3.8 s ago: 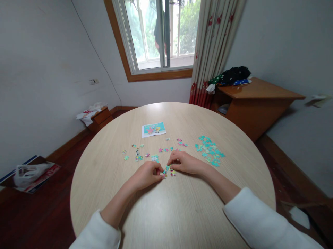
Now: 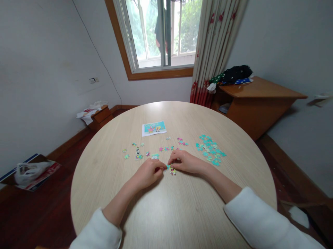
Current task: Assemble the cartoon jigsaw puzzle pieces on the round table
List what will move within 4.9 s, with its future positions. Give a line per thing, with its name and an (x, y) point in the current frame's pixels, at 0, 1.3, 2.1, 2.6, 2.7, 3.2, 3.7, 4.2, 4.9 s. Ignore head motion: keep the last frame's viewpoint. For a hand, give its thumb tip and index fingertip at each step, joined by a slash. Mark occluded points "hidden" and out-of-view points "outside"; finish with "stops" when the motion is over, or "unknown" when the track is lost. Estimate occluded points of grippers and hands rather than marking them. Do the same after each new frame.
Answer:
left hand: (159, 170)/(167, 172) (157, 168)/(161, 173) (165, 170)/(164, 169) (167, 172)/(164, 171) (168, 173)/(164, 172) (164, 168)/(164, 171) (161, 172)/(169, 176) (161, 172)/(169, 176) (133, 146)/(135, 146)
right hand: (171, 166)/(168, 168) (175, 155)/(169, 158) (178, 148)/(173, 148) (178, 149)/(173, 149) (178, 149)/(173, 149) (176, 157)/(170, 150) (173, 171)/(165, 155) (173, 171)/(166, 157) (175, 156)/(171, 153)

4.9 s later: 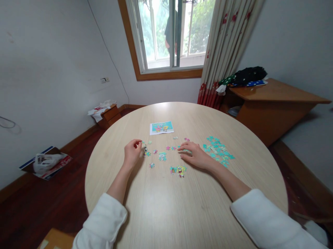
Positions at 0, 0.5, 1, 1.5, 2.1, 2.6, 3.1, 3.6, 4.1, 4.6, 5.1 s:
left hand: (141, 143)/(143, 143) (142, 144)/(144, 144) (160, 159)/(160, 153) (160, 162)/(160, 155) (160, 161)/(161, 156) (160, 161)/(160, 157) (161, 161)/(159, 161) (161, 162)/(158, 162) (161, 162)/(158, 162) (164, 162)/(160, 162) (164, 161)/(160, 162)
right hand: (182, 155)/(178, 153) (183, 153)/(179, 153) (183, 153)/(179, 154) (182, 154)/(179, 154) (182, 154)/(178, 154) (182, 155)/(178, 154) (181, 155)/(178, 155) (181, 156)/(177, 156) (181, 156)/(177, 157) (179, 157)/(173, 153) (176, 159)/(171, 156)

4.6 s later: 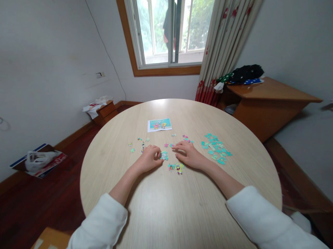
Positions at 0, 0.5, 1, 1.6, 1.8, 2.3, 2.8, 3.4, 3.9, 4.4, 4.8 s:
light blue joined puzzle section: (164, 156) (165, 156) (166, 155) (169, 156) (169, 157) (171, 158) stops
left hand: (162, 159)/(158, 160) (162, 159)/(158, 159) (164, 158)/(159, 159) (167, 160)/(162, 160) (168, 160)/(164, 161) (169, 162)/(167, 161) (169, 162)/(168, 161) (169, 163)/(168, 161) (169, 163)/(168, 161) (170, 164)/(170, 162) (170, 165)/(171, 163)
right hand: (177, 154)/(171, 151) (174, 157)/(169, 154) (170, 158)/(168, 157) (171, 159)/(169, 159) (172, 159)/(169, 159) (174, 159)/(171, 161) (176, 159)/(171, 162) (177, 157)/(172, 159) stops

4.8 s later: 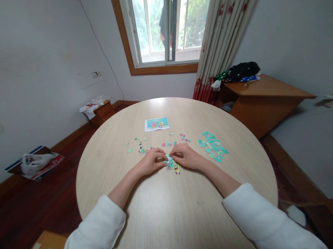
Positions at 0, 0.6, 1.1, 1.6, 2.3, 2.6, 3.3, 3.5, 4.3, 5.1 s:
left hand: (167, 164)/(168, 162) (167, 164)/(168, 163) (166, 163)/(168, 163) (166, 163)/(167, 163) (165, 164)/(167, 164) (164, 163)/(167, 164) (156, 155)/(163, 157) (156, 156)/(163, 160) (158, 159)/(164, 164) (157, 159)/(165, 161)
right hand: (173, 157)/(169, 158) (172, 166)/(167, 161) (173, 168)/(167, 161) (173, 168)/(167, 161) (173, 167)/(167, 160) (173, 167)/(167, 159) (173, 155)/(168, 154) (176, 153)/(171, 158) stops

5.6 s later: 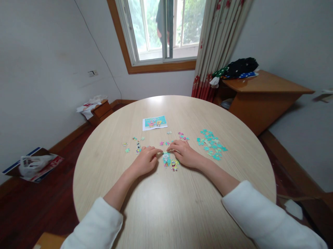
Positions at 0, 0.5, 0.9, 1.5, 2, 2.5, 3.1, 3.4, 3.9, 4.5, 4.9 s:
left hand: (154, 157)/(163, 155) (154, 157)/(162, 158) (157, 159)/(164, 164) (156, 164)/(168, 167) (156, 161)/(166, 162) (155, 159)/(164, 156) (154, 158)/(163, 155) (155, 158)/(163, 157) (141, 147)/(147, 145) (119, 141)/(122, 140) (122, 143)/(121, 143)
right hand: (174, 151)/(167, 153) (174, 152)/(167, 155) (173, 155)/(168, 161) (174, 158)/(170, 166) (173, 154)/(168, 160) (173, 153)/(168, 157) (173, 153)/(166, 155) (174, 154)/(166, 157) (173, 153)/(167, 156) (177, 147)/(172, 149) (179, 145)/(173, 147)

